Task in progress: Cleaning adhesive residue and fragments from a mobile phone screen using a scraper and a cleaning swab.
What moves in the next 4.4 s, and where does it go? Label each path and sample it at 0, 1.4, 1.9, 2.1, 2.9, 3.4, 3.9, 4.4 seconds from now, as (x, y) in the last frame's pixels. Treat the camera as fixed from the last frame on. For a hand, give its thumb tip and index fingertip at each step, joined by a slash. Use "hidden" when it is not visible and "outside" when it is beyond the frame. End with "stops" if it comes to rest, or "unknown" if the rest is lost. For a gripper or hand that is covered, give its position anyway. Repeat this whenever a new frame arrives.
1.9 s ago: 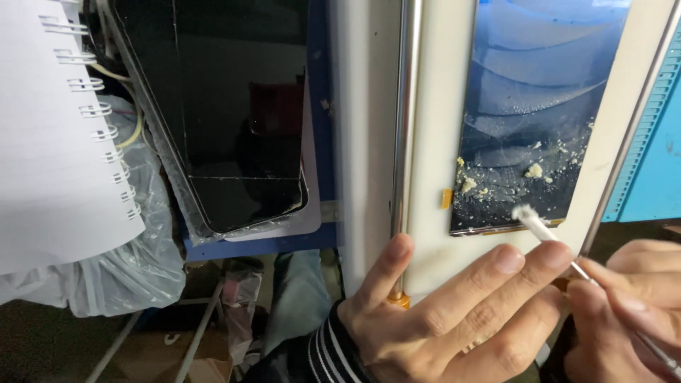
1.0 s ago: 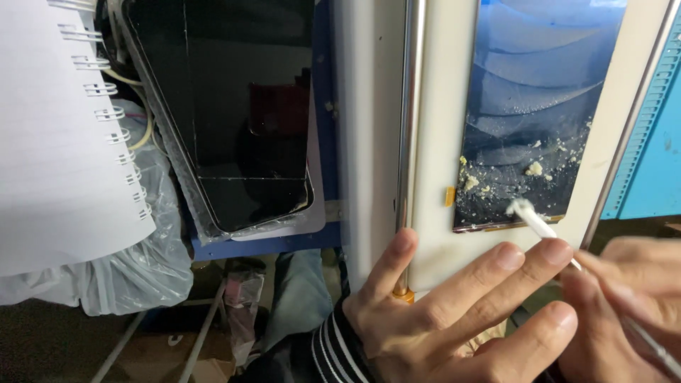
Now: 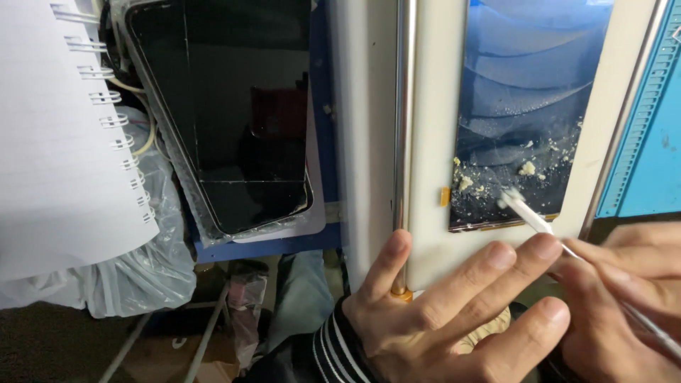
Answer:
metal scraper with flat blade: (596, 278) (601, 272) (592, 269) (590, 264) (588, 262) (590, 266) (603, 272) (603, 278)
left hand: (555, 314)/(551, 298) (559, 304)/(548, 294) (547, 287)/(546, 289) (549, 292)/(545, 291) (541, 270)/(544, 290) (547, 284)/(537, 289) (548, 280)/(545, 291) (537, 274)/(547, 297)
right hand: (570, 278)/(573, 257) (574, 260)/(603, 257) (561, 250)/(591, 246) (563, 250)/(572, 244) (577, 258)/(592, 252) (557, 249)/(587, 242) (570, 261)/(585, 262) (579, 259)/(587, 262)

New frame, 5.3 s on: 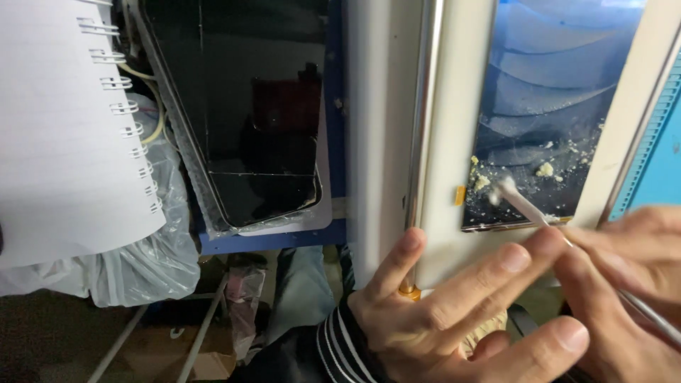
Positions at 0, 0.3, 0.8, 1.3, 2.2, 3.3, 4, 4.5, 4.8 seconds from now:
metal scraper with flat blade: (594, 269) (593, 272) (609, 298) (597, 307) (581, 305) (581, 302) (590, 296) (593, 290) (596, 294)
left hand: (560, 304)/(569, 304) (559, 307)/(562, 303) (541, 284)/(566, 311) (531, 284)/(535, 322) (544, 297)/(523, 308) (536, 293)/(525, 308) (526, 300)/(522, 307) (537, 299)/(519, 303) (543, 298)/(521, 302)
right hand: (558, 270)/(567, 270) (559, 273)/(575, 262) (582, 305)/(629, 305) (569, 286)/(596, 313) (558, 269)/(563, 281) (556, 270)/(569, 292) (561, 272)/(571, 286) (558, 271)/(588, 285) (560, 273)/(577, 295)

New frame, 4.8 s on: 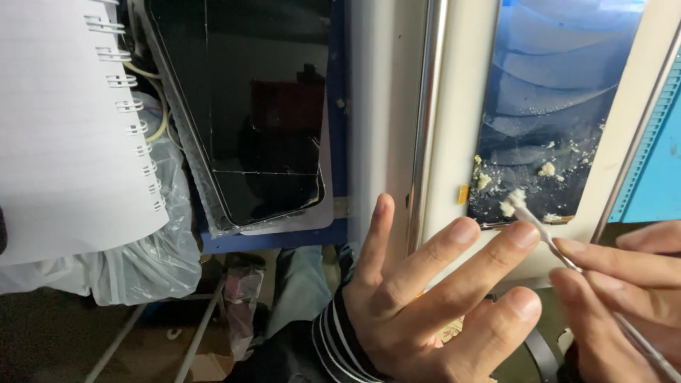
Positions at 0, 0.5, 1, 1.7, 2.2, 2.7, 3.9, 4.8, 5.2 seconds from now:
metal scraper with flat blade: (592, 289) (591, 285) (583, 284) (562, 293) (572, 302) (581, 297) (564, 283) (553, 306) (556, 288)
left hand: (539, 292)/(518, 295) (531, 297)/(521, 291) (535, 305)/(526, 292) (540, 282)/(528, 290) (541, 278)/(532, 293) (548, 294)/(527, 296) (545, 283)/(527, 300) (540, 276)/(520, 302) (520, 306)/(505, 318)
right hand: (556, 270)/(573, 291) (563, 270)/(590, 275) (553, 264)/(559, 271) (540, 269)/(540, 259) (547, 280)/(557, 264) (547, 285)/(544, 282) (534, 279)/(527, 252) (526, 272)/(529, 256) (528, 262)/(534, 265)

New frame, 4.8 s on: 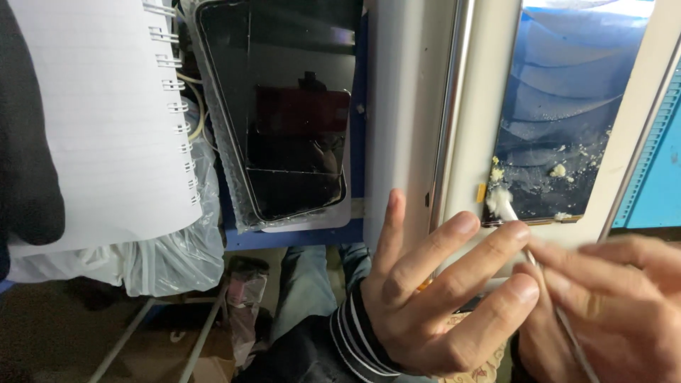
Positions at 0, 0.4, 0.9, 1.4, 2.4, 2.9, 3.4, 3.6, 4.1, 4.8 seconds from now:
metal scraper with flat blade: (549, 293) (552, 277) (551, 271) (541, 276) (537, 294) (543, 299) (557, 296) (558, 272) (545, 280) (552, 305)
left hand: (538, 262)/(521, 278) (519, 286)/(506, 292) (525, 276)/(507, 288) (526, 256)/(507, 288) (522, 276)/(502, 285) (526, 270)/(503, 284) (526, 278)/(509, 284) (528, 275)/(513, 283) (530, 275)/(511, 283) (526, 282)/(518, 273)
right hand: (525, 262)/(528, 246) (527, 253)/(532, 255) (518, 246)/(536, 249) (511, 254)/(546, 260) (517, 263)/(524, 259) (521, 259)/(528, 256) (525, 264)/(551, 268) (536, 248)/(560, 254) (505, 258)/(536, 270) (512, 266)/(555, 294)

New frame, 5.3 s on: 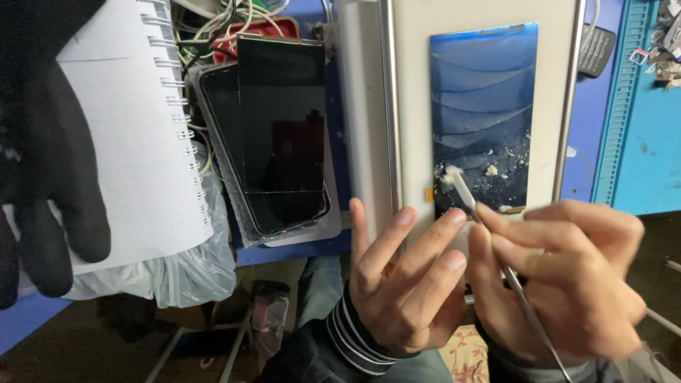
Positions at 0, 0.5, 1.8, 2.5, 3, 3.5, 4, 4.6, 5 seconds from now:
metal scraper with flat blade: (508, 272) (506, 287) (504, 280) (504, 270) (506, 265) (506, 267) (506, 258) (507, 266) (506, 259)
left hand: (462, 269)/(454, 256) (473, 261)/(453, 263) (473, 251)/(457, 258) (478, 251)/(457, 256) stops
right hand: (482, 233)/(507, 262) (481, 252)/(502, 263) (482, 257)/(501, 248) (478, 246)/(515, 244) (479, 239)/(515, 240) (476, 244)/(505, 240) (478, 233)/(522, 240) (483, 240)/(525, 254) (481, 235)/(511, 238)

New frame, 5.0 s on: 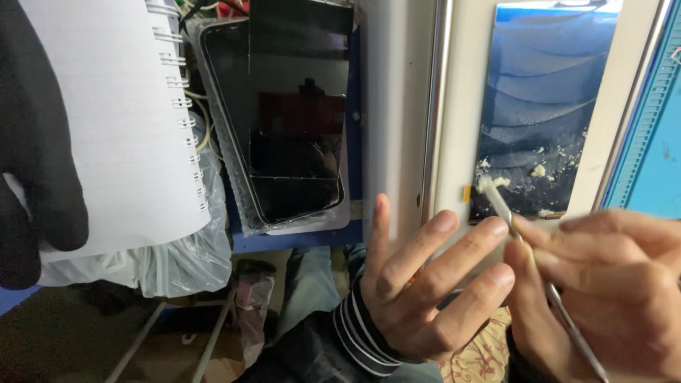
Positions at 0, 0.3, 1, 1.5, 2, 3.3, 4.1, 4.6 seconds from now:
metal scraper with flat blade: (544, 277) (544, 270) (545, 268) (544, 259) (535, 269) (540, 268) (546, 260) (545, 261)
right hand: (514, 247)/(553, 254) (515, 242)/(555, 247) (518, 238)/(558, 246) (514, 226)/(529, 243) (502, 249)/(545, 255) (513, 256)/(530, 244) (518, 225)/(541, 226) (512, 228)/(547, 230)

